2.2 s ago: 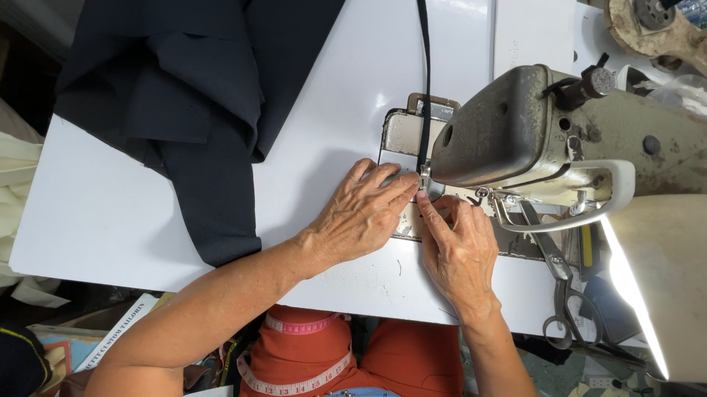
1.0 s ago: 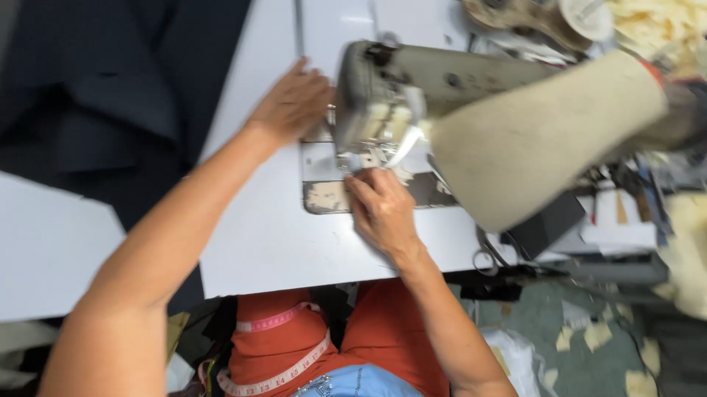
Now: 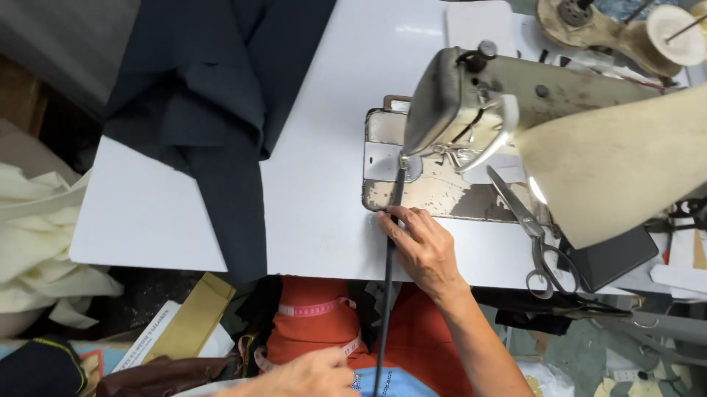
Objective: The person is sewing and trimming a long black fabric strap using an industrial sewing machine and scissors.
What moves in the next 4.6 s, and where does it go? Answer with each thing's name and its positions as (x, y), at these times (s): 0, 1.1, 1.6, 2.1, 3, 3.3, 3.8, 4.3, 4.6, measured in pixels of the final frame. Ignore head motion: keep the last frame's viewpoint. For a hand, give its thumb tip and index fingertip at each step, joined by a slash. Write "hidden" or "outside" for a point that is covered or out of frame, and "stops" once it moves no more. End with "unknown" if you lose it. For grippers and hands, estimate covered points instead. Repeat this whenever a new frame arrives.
long black fabric strap: (388, 281) (400, 281) (403, 277) (403, 272) (403, 269) (402, 269) (400, 268) stops
right hand: (401, 223)/(382, 214) (427, 189)/(410, 181) (424, 186)/(409, 176) (416, 188)/(405, 187) (417, 192)/(404, 185) (417, 192)/(403, 186) (414, 191)/(399, 188) stops

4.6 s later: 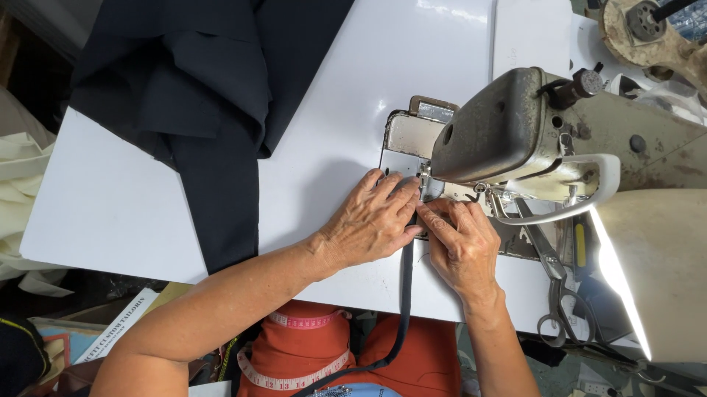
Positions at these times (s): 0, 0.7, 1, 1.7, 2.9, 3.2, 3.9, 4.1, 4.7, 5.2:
long black fabric strap: (405, 307) (406, 296) (405, 290) (401, 278) (404, 255) (405, 255) (411, 225) (414, 219) (416, 206) (418, 185)

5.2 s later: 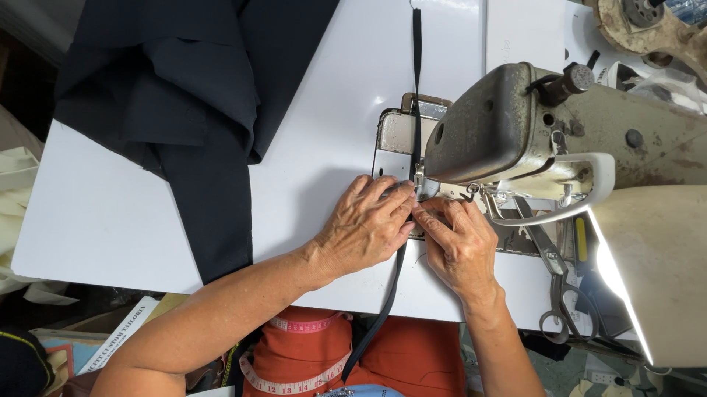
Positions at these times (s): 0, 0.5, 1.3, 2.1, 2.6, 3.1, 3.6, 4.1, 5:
long black fabric strap: (413, 182) (414, 165) (416, 155) (416, 144) (420, 139) (421, 136) (421, 131) (418, 127) (423, 119)
left hand: (413, 223)/(412, 201) (412, 223)/(411, 202) (412, 219)/(412, 200) (409, 214)/(413, 198) (395, 207)/(416, 193) (397, 213)/(413, 215) (400, 223)/(411, 230) (399, 227)/(408, 233) (406, 232)/(410, 237)
right hand: (430, 215)/(414, 212) (427, 215)/(413, 213) (430, 216)/(415, 212) (430, 215)/(416, 214) (435, 211)/(420, 210) (446, 214)/(429, 202) (433, 216)/(414, 211) (431, 218)/(410, 211) (435, 220)/(417, 212)

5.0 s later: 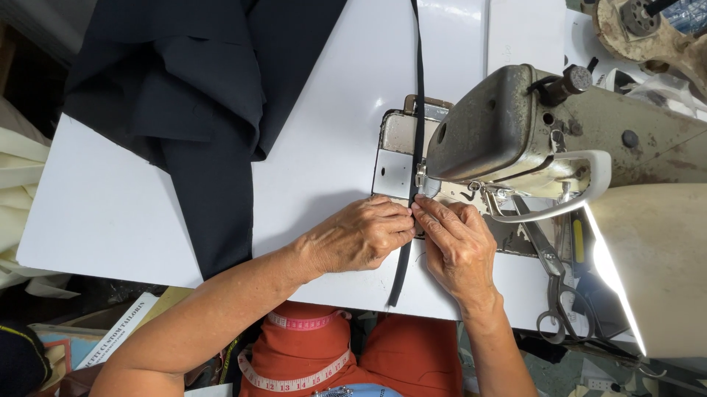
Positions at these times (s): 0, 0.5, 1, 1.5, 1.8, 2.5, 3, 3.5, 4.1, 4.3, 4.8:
long black fabric strap: (420, 121) (421, 114) (419, 108) (420, 102) (421, 99) (423, 96) (418, 108) (421, 108) (426, 106) stops
left hand: (401, 232)/(405, 237) (403, 232)/(409, 236) (402, 231)/(410, 235) (400, 227)/(409, 231) (400, 224)/(408, 227) (398, 215)/(412, 215) (392, 222)/(402, 234) (385, 201)/(417, 198) (389, 200)/(419, 190) (392, 202)/(418, 191) (393, 203)/(415, 196)
right hand: (430, 220)/(412, 212) (429, 220)/(411, 212) (431, 220)/(413, 211) (432, 221)/(413, 209) (433, 219)/(416, 204) (432, 216)/(419, 193) (428, 214)/(413, 207) (436, 215)/(414, 224) stops

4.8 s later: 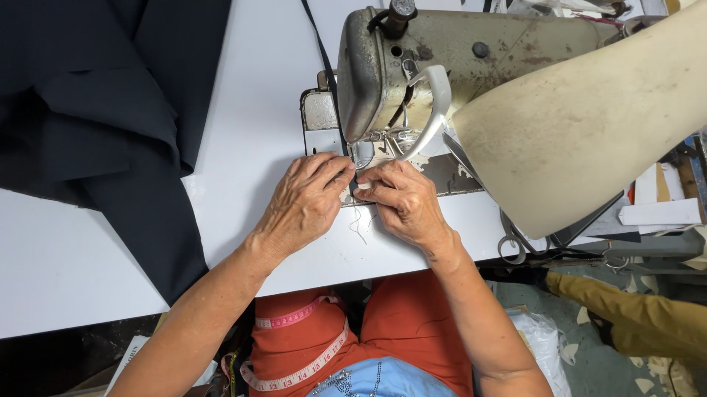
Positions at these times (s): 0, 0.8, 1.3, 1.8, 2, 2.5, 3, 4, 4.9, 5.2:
long black fabric strap: (333, 84) (326, 76) (326, 73) (325, 72) (326, 72) (321, 75) (312, 74) (312, 72) (310, 66) (314, 66)
left hand: (332, 186)/(352, 174) (330, 186)/(349, 174) (332, 186)/(351, 173) (333, 186)/(352, 174) (332, 187)/(352, 174) (329, 190)/(350, 174) (324, 193)/(343, 177) stops
right hand: (372, 186)/(360, 197) (368, 186)/(355, 199) (370, 188)/(357, 198) (371, 189)/(357, 198) (370, 188)/(358, 199) (372, 191)/(356, 202) (361, 194)/(347, 204) (358, 193)/(344, 201) (365, 189)/(346, 182) (366, 187)/(346, 177)

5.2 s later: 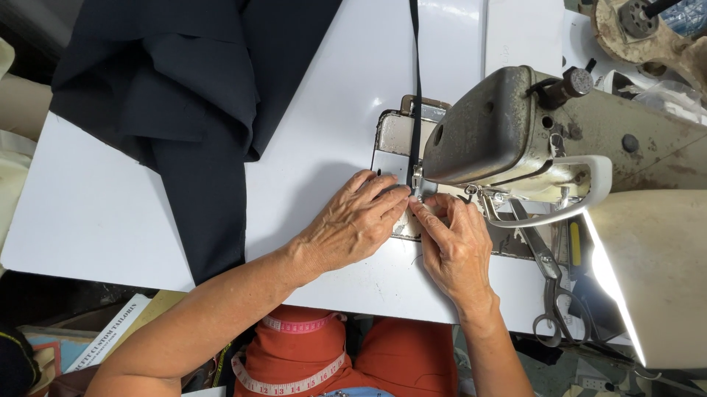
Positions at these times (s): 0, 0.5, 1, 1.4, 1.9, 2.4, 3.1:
long black fabric strap: (419, 88) (420, 87) (419, 81) (420, 70) (413, 63) (362, 65) (351, 105)
large metal scissors: (547, 267) (547, 267) (547, 267) (547, 267) (547, 267) (545, 280) (400, 298)
left hand: (391, 216)/(406, 204) (393, 213)/(408, 195) (395, 205)/(411, 181) (406, 143)/(429, 142) (422, 144)/(412, 145) (342, 141)/(348, 144) (350, 202)/(364, 205)
right hand: (429, 220)/(413, 204) (428, 219)/(413, 199) (430, 221)/(416, 205) (488, 265)/(468, 253) (567, 332)/(561, 311) (545, 336)/(547, 318) (435, 342)/(418, 354)

